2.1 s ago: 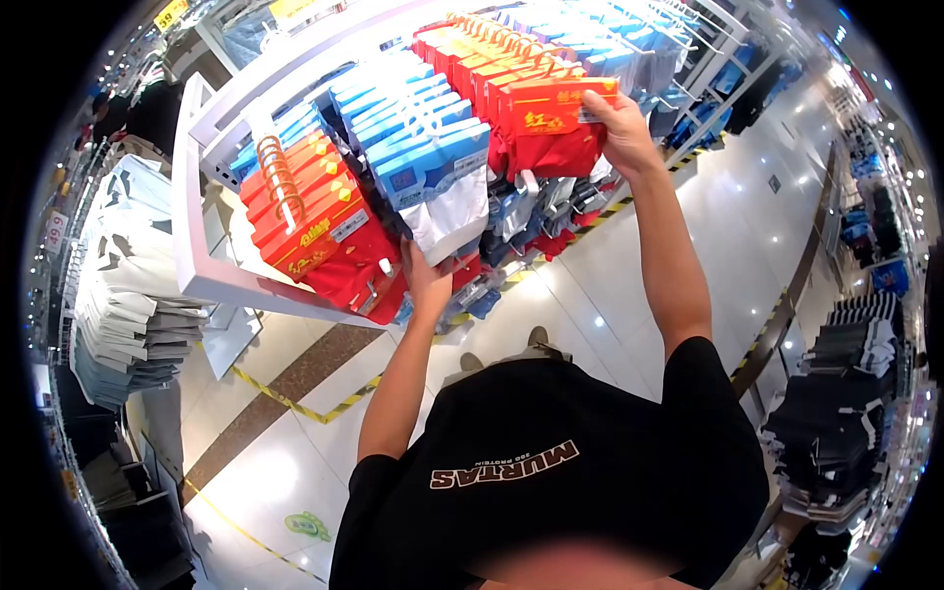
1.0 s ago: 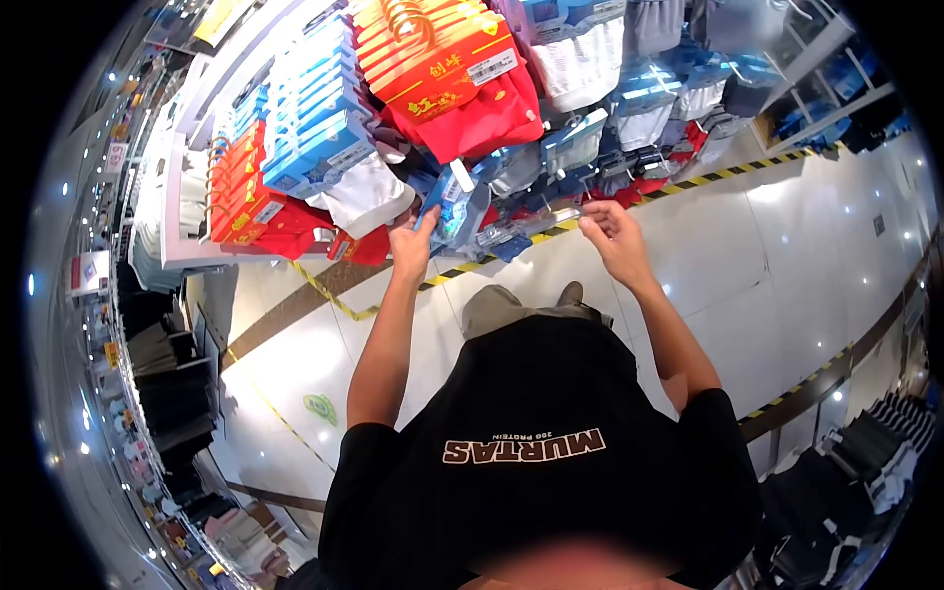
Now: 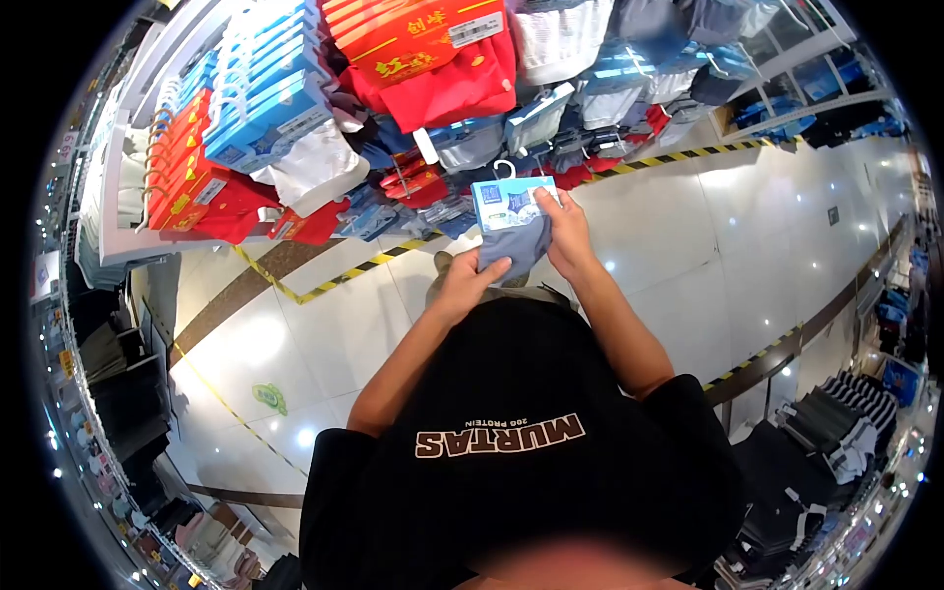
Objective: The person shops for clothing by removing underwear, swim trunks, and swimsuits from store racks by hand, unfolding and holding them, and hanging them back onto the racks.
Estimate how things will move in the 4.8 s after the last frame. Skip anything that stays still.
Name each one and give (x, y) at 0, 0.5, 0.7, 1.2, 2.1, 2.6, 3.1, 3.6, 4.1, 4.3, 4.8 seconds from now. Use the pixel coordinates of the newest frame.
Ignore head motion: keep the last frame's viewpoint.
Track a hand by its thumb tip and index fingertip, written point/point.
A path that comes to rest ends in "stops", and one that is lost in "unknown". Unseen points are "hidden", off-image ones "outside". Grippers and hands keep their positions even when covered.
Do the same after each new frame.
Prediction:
blue-gray underwear with blue card: (515, 229) (503, 251) (524, 236) (529, 240) (506, 236) (491, 248) (432, 186) (396, 167) stops
light gray underwear with blue card: (469, 145) (469, 145) (469, 145) (469, 145) (469, 145) (469, 145) (469, 145) (469, 145) (475, 138) (473, 142) (507, 246)
left hand: (502, 254)/(508, 244) (504, 230)/(507, 236) (518, 232)/(519, 230) (508, 235)/(517, 237) (502, 236)/(508, 235) (447, 245)/(450, 232) (408, 264)/(403, 257) (448, 263)/(443, 257) (459, 141)/(428, 123) (448, 140)/(435, 130) (481, 214)/(487, 211)
right hand: (539, 191)/(534, 188) (507, 264)/(512, 235) (527, 245)/(525, 233) (536, 230)/(533, 224) (506, 260)/(508, 243) (497, 235)/(483, 242) (401, 186)/(405, 175) (438, 207)/(444, 190) (540, 266)/(543, 259) (545, 264)/(547, 256) (531, 230)/(526, 219)

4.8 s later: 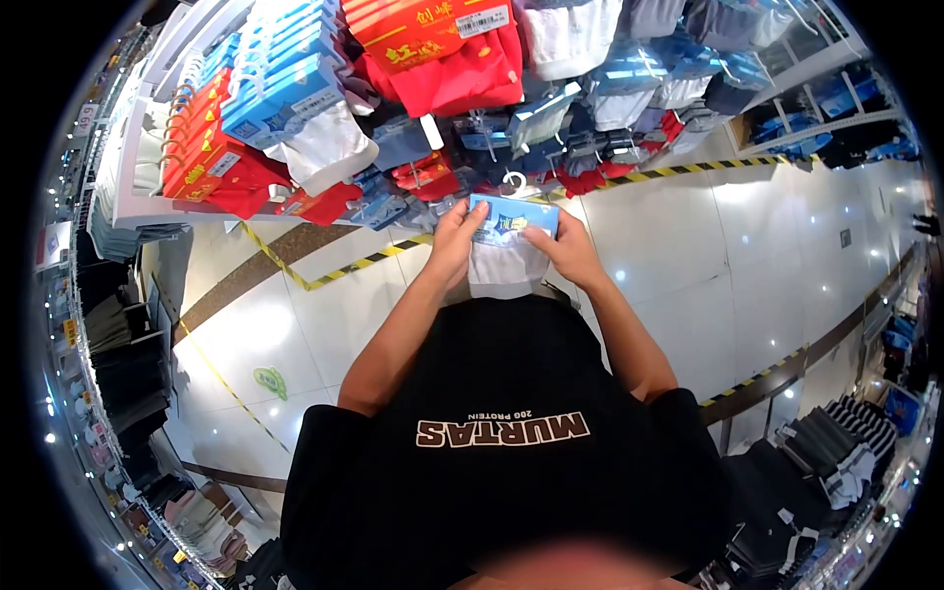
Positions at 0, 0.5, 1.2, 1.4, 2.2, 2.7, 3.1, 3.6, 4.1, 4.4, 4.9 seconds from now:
light gray underwear with blue card: (510, 239) (530, 245) (512, 247) (515, 259) (520, 244) (494, 247) (507, 224) (478, 157) (470, 142) stops
sage green underwear with blue card: (543, 117) (543, 117) (543, 117) (543, 117) (543, 117) (543, 117) (543, 117) (543, 117) (543, 117) (554, 121) (590, 141)
left hand: (485, 204)/(492, 202) (514, 247)/(521, 244) (511, 248)/(516, 244) (508, 249)/(514, 248) (496, 244)/(505, 240) (483, 230)/(486, 230) (485, 231)/(494, 224) (476, 245)/(476, 237) (479, 247)/(483, 242) (485, 246)/(492, 244) (499, 245)/(507, 247)
right hand: (532, 222)/(529, 211) (546, 229)/(557, 212) (520, 255)/(518, 246) (519, 259)/(517, 255) (539, 236)/(538, 231) (520, 241)/(521, 230) (532, 208)/(514, 209) (495, 153)/(494, 146) (558, 138)/(568, 135) (565, 119)/(576, 107) (614, 136)/(615, 128)

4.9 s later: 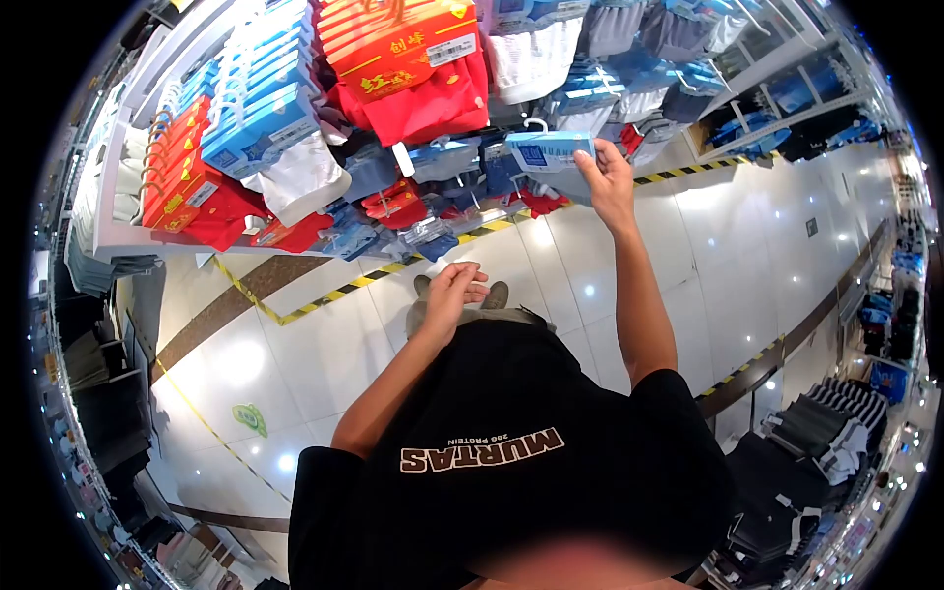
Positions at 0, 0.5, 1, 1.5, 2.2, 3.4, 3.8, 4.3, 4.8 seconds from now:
sage green underwear with blue card: (553, 161) (521, 239) (491, 261) (496, 260) (492, 257) (479, 260) (492, 264) (531, 193) (522, 145)
left hand: (471, 268)/(479, 269) (507, 261)/(509, 249) (482, 250)/(488, 254) (486, 259)/(489, 263) (468, 256)/(468, 264) (470, 259)/(476, 259) (479, 252)/(486, 239) (477, 274)/(478, 269) (458, 244)/(464, 246)
right hand: (576, 154)/(576, 146) (553, 210)/(542, 205) (496, 279)/(495, 251) (505, 254)/(501, 254) (509, 257)/(504, 247) (470, 302)/(472, 285) (524, 256)/(510, 261) (550, 181)/(550, 176) (528, 123)/(530, 124)

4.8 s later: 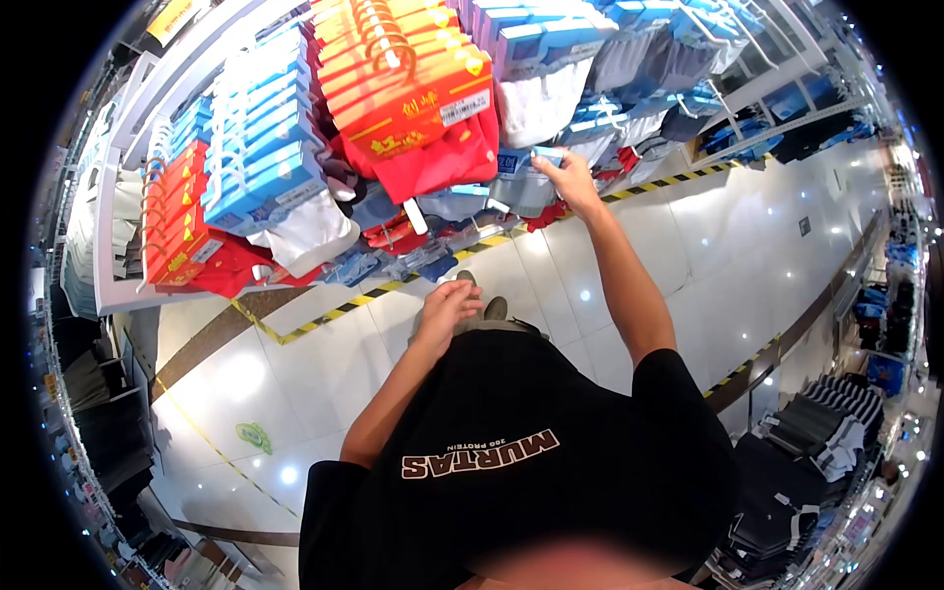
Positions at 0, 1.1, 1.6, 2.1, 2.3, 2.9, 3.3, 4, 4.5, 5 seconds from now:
sage green underwear with blue card: (525, 180) hidden hidden (516, 154) stops
white underwear with blue card: (546, 80) (544, 74) (610, 120) (605, 210) (594, 239) (566, 230) (549, 253) (538, 249) stops
left hand: (466, 284)/(472, 284) (519, 241)/(523, 251) (591, 231)/(587, 213) (619, 218)/(613, 211) (600, 213)/(602, 213) (575, 238)/(573, 229) (539, 244)/(545, 239) (523, 245)/(528, 246) (532, 249)/(537, 251) (529, 237)/(537, 235)
right hand: (533, 160)/(534, 159) (551, 64)/(577, 36) (662, 109)/(653, 89) (629, 177)/(612, 181) (610, 212)/(599, 212) (586, 237)/(578, 229) (562, 230)/(553, 223) (546, 239)/(537, 232) (538, 261)/(536, 234) (550, 256)/(542, 232)

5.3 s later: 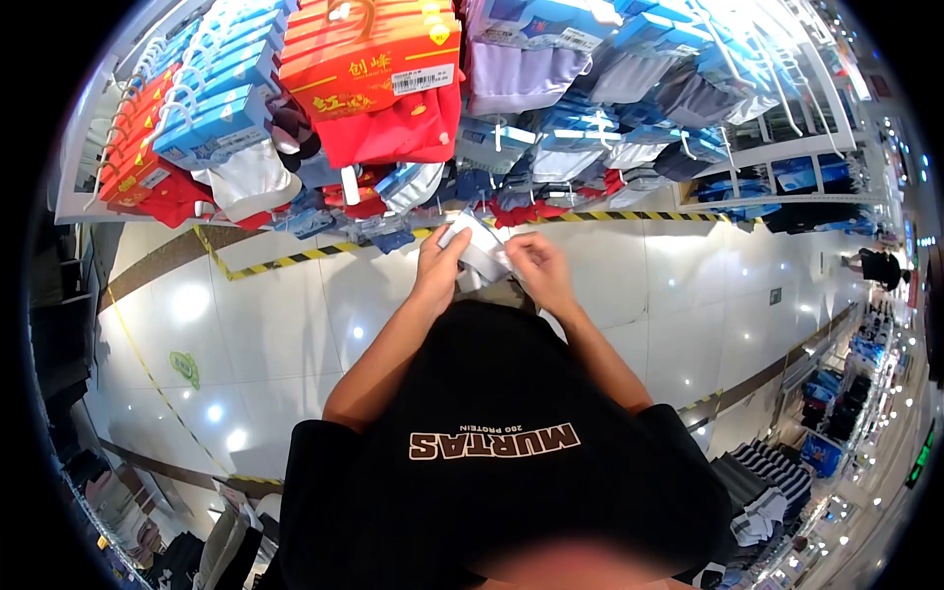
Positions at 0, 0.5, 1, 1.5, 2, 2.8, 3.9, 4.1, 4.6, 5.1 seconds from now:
white underwear with blue card: (481, 248) (528, 218) (546, 71) (553, 78) (532, 91) stops
pale lavender-white underwear with blue card: (566, 156) (566, 156) (566, 156) (566, 156) (566, 156) (566, 164) (505, 249) (508, 241) (521, 241) (524, 238)
left hand: (468, 230)/(470, 223) (484, 246)/(490, 240) (499, 285)/(515, 288) (616, 512)/(650, 524) (621, 535)/(651, 527) (492, 267)/(494, 256) (499, 236)/(509, 242) (521, 258)/(515, 242) (654, 515)/(651, 504) (603, 514)/(628, 507)
right hand: (509, 252)/(507, 250) (562, 211)/(570, 191) (583, 63)/(601, 36) (602, 72)/(623, 43) (630, 122)/(642, 114) (593, 161)/(597, 160) (500, 274)/(505, 228) (515, 259)/(514, 227) (541, 226)/(534, 217) (554, 215)/(542, 211)

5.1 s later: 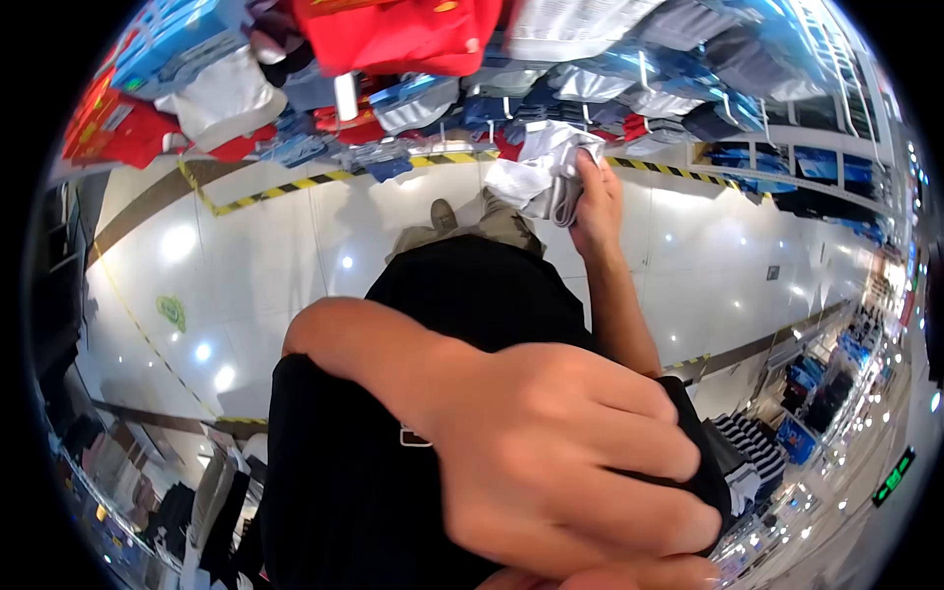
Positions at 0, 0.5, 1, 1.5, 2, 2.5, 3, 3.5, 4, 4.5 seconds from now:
pale lavender-white underwear with blue card: (543, 174) (537, 189) (523, 187) (524, 199) (505, 202) (512, 183) (529, 189) (627, 152) (625, 107) (724, 104)
left hand: (662, 551)/(693, 546) (519, 184)/(523, 172) (503, 178)/(515, 179) (502, 190)/(512, 181) (486, 180)/(492, 173) (496, 171)/(510, 171) (521, 171)/(533, 165) (504, 189)/(507, 185) (560, 180)/(558, 178) (600, 177)/(595, 175)
right hand: (584, 154)/(569, 147) (557, 172)/(537, 175) (522, 191)/(533, 157) (530, 191)/(534, 165) (524, 200)/(524, 153) (509, 197)/(524, 146) (561, 191)/(539, 191) (641, 155)/(644, 150) (635, 98)/(638, 92) (747, 44)/(782, 32)

